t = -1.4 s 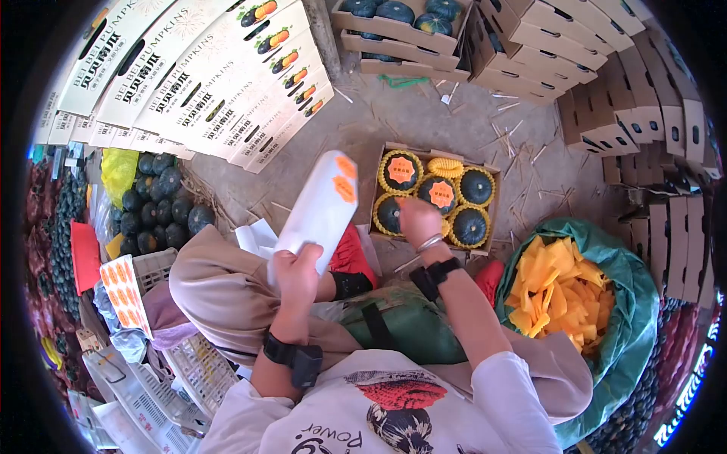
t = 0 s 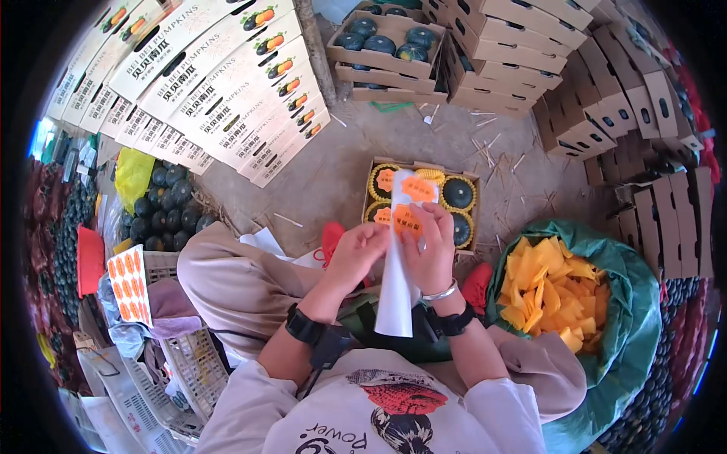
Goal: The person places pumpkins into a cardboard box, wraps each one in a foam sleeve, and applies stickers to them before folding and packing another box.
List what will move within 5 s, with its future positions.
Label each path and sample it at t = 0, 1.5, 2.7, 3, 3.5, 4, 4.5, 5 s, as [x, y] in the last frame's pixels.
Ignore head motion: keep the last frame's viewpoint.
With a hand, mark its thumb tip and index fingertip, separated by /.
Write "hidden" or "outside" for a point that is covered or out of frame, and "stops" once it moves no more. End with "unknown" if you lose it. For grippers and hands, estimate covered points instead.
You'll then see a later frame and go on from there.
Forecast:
white sticker backing sheet: [398, 259] [385, 233] [380, 234] [320, 164] [241, 369] stops
orange sticker: [407, 219] [456, 225] [454, 233] stops
orange sticker: [418, 188] [401, 191] [461, 187] [461, 190] stops
left hand: [386, 230]/[394, 236] [368, 223]/[377, 203] [369, 217]/[369, 211] [271, 196]/[277, 171] [215, 355]/[207, 351] [229, 440]/[234, 452] [209, 442]/[216, 453] unknown
right hand: [409, 235]/[414, 208] [439, 233]/[442, 215] [456, 198]/[459, 195] [454, 197]/[454, 179] [441, 223]/[442, 211] [429, 215]/[425, 200] [443, 228]/[446, 216] [442, 226]/[443, 209]

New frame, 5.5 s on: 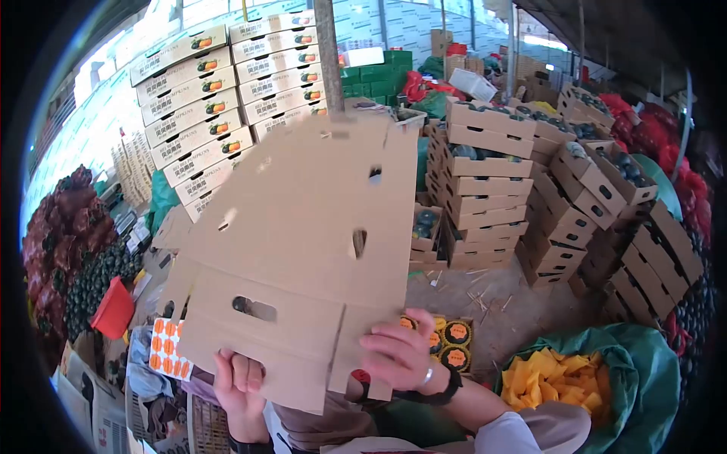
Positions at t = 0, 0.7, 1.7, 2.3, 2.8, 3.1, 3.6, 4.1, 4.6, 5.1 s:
printed cardboard box lid: [301, 255] [312, 367] [301, 342] [298, 353] [317, 376] [351, 320] [430, 302] [419, 330] [424, 342] [423, 346]
left hand: [210, 362]/[228, 359] [254, 429]/[258, 407] [283, 453]/[279, 447] [222, 296]/[223, 309] [280, 325]/[272, 312] [246, 268]/[258, 266] [373, 295]/[346, 260] [380, 317]/[378, 320] [380, 348]/[388, 354] [403, 330]/[389, 328]
right hand: [365, 364]/[366, 355] [360, 439]/[368, 431] [359, 314]/[367, 276] [348, 277]/[343, 263] [344, 319]/[341, 306] [423, 308]/[429, 309] [414, 362]/[404, 358] [468, 321]/[462, 323] [472, 339]/[470, 334] [466, 344]/[462, 338]

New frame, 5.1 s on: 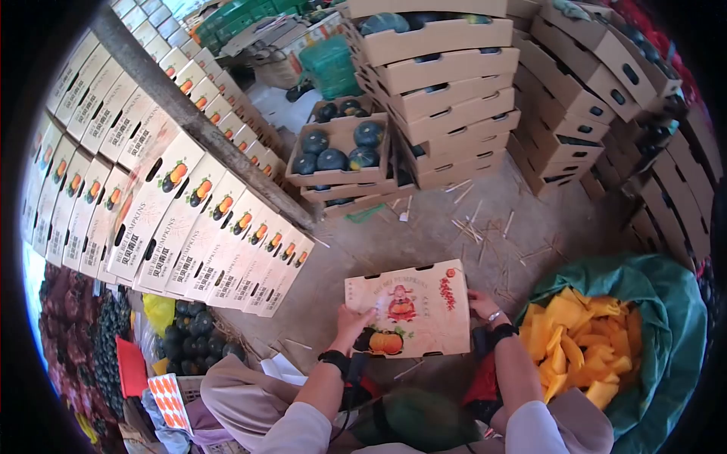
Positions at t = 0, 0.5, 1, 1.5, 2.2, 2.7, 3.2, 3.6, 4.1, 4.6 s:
open cardboard box: [337, 152] [337, 152] [337, 154] [367, 230] [416, 313] stops
dark green pumpkin: [332, 160] [332, 160] [332, 160] [362, 230] [409, 313] [409, 313] [409, 313] [398, 315] [376, 361] [393, 354]
dark green pumpkin with yellow patch: [363, 159] [363, 159] [363, 159] [389, 258] [449, 329] stops
dark green pumpkin: [367, 134] [367, 134] [367, 134] [404, 221] [443, 289] stops
dark green pumpkin: [315, 141] [315, 141] [315, 141] [349, 200] [372, 292] stops
dark green pumpkin: [304, 165] [304, 165] [304, 165] [329, 229] [373, 334] stops
yellow foam net sleeve: hidden hidden hidden hidden hidden [410, 416] [385, 386] [345, 334] [367, 336] [406, 358]
left hand: [373, 310]/[356, 307] [375, 311]/[356, 303] [376, 312]/[354, 303] [308, 237]/[327, 236] [397, 358]/[397, 359] [409, 416]/[417, 373] [377, 403]/[380, 386] [350, 346]/[344, 328] [346, 380]/[355, 348] [405, 386]/[404, 345]
right hand: [462, 304]/[456, 293] [439, 291]/[450, 267] [362, 176]/[363, 169] [387, 290]/[388, 284] [566, 347]/[569, 344] [416, 415]/[412, 391] [398, 387]/[397, 376] [394, 339]/[391, 303] [388, 344]/[385, 337] [410, 335]/[394, 329]

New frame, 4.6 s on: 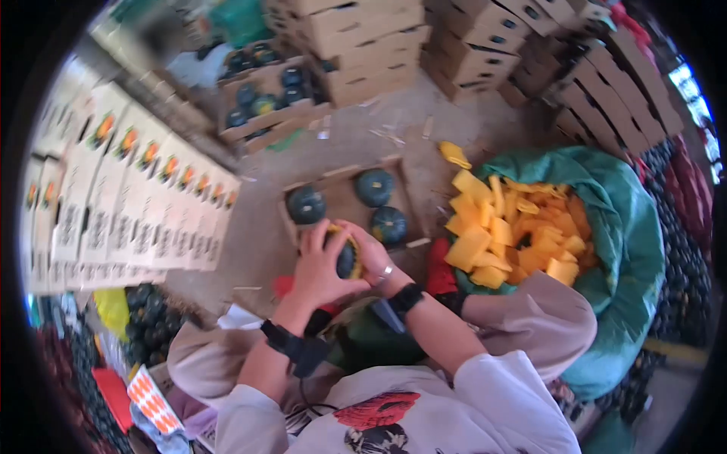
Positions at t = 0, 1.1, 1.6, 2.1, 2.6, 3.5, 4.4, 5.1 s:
dark green pumpkin: [340, 255] [346, 215] stops
dark green pumpkin with yellow patch: [389, 225] [389, 225] [389, 225] [391, 225] [357, 259] [398, 213] [392, 225] [392, 225]
yellow foam net sleeve: [353, 252] [345, 198] stops
yellow foam net sleeve: hidden [339, 284] [340, 278] [319, 245] [317, 261] [417, 208] [391, 202] [391, 202]
yellow foam net sleeve: hidden hidden hidden hidden hidden hidden [347, 284] [365, 237]
left hand: [360, 277]/[346, 230] [333, 284]/[333, 276] [338, 271]/[333, 264] [318, 250]/[319, 242] [336, 270]/[338, 239] [408, 236]/[402, 198] [344, 253]/[334, 249] [353, 259]/[353, 253]
right hand: [350, 224]/[334, 224] [355, 267]/[353, 261] [359, 267]/[354, 255] [377, 230]/[381, 210] [368, 233]/[352, 235] [436, 201]/[428, 201] [356, 259]/[351, 242] [375, 205]/[369, 209]

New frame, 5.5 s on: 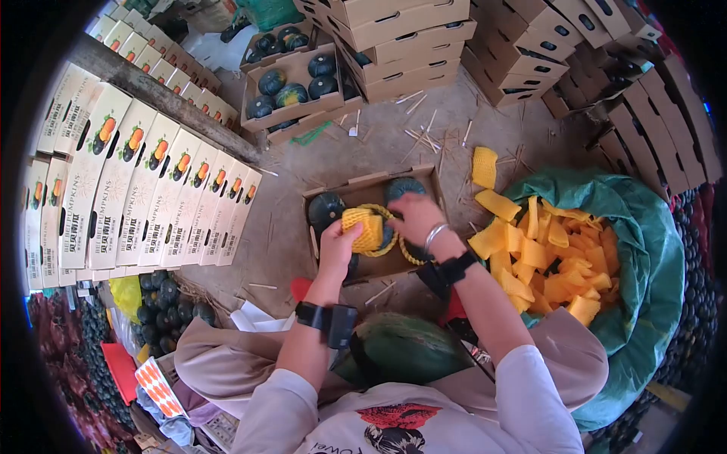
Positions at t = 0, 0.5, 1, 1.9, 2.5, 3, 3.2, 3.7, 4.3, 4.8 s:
dark green pumpkin: [406, 194] [377, 240] [366, 248] [419, 197] [413, 199] stops
dark green pumpkin: [326, 210] [326, 210] [326, 210] [326, 210] [326, 210] [326, 210] [325, 210] [315, 247] [324, 275] [331, 210]
yellow foam net sleeve: [362, 229] [347, 219] [363, 216] [434, 198] [410, 178] stops
yellow foam net sleeve: hidden hidden hidden hidden [392, 281] [344, 281] [304, 259] [286, 245] [314, 245] [344, 207]
left hand: [359, 225]/[362, 219] [368, 244]/[363, 209] [363, 257]/[342, 223] [432, 217]/[431, 183] [393, 275]/[386, 230] [335, 293]/[339, 279] [302, 263]/[302, 254] [302, 263]/[289, 233] [310, 292]/[293, 253] [339, 232]/[339, 196]
right hand: [401, 224]/[389, 201] [399, 219]/[390, 200] [399, 239]/[392, 218] [435, 234]/[428, 231] [402, 271]/[399, 253] [358, 271]/[355, 265] [324, 235]/[322, 211] [328, 223]/[318, 220] [352, 249]/[334, 242] [356, 242]/[356, 221]

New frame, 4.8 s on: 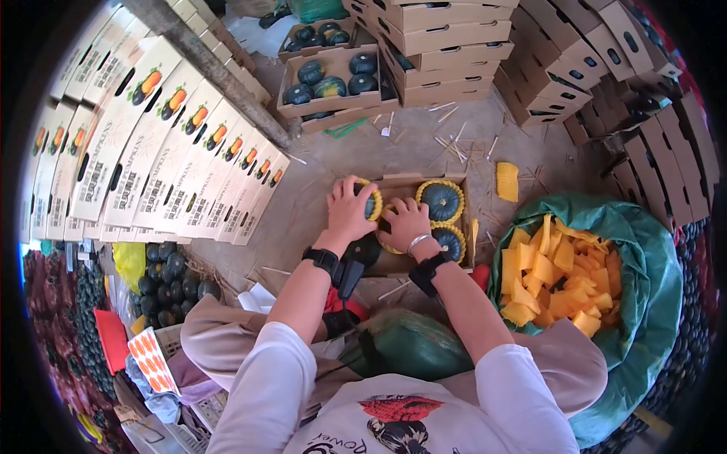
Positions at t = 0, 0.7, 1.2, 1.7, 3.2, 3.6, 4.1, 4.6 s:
dark green pumpkin: [362, 249] [362, 249] [362, 249] [355, 253] [336, 253] [369, 252] stops
yellow foam net sleeve: [376, 200] [359, 187] stops
yellow foam net sleeve: [474, 234] [478, 245] [369, 313] [303, 254] [348, 251] [378, 252] [385, 249] [390, 246]
yellow foam net sleeve: [507, 180] [507, 180] [507, 180] [507, 180] [507, 180] [507, 180] [508, 172] [476, 214]
left hand: [369, 223]/[375, 188] [357, 272]/[348, 245] [351, 338]/[364, 321] [307, 260]/[303, 251] [354, 268]/[338, 229] [373, 270]/[373, 234] [369, 271]/[366, 238] [383, 268]/[371, 223]
right hand: [383, 234]/[386, 215] [479, 226]/[476, 220] [372, 287]/[368, 282] [348, 265]/[355, 242] [369, 238]/[359, 225] [373, 225]/[354, 207] [496, 183]/[497, 173] [489, 210]/[487, 190]

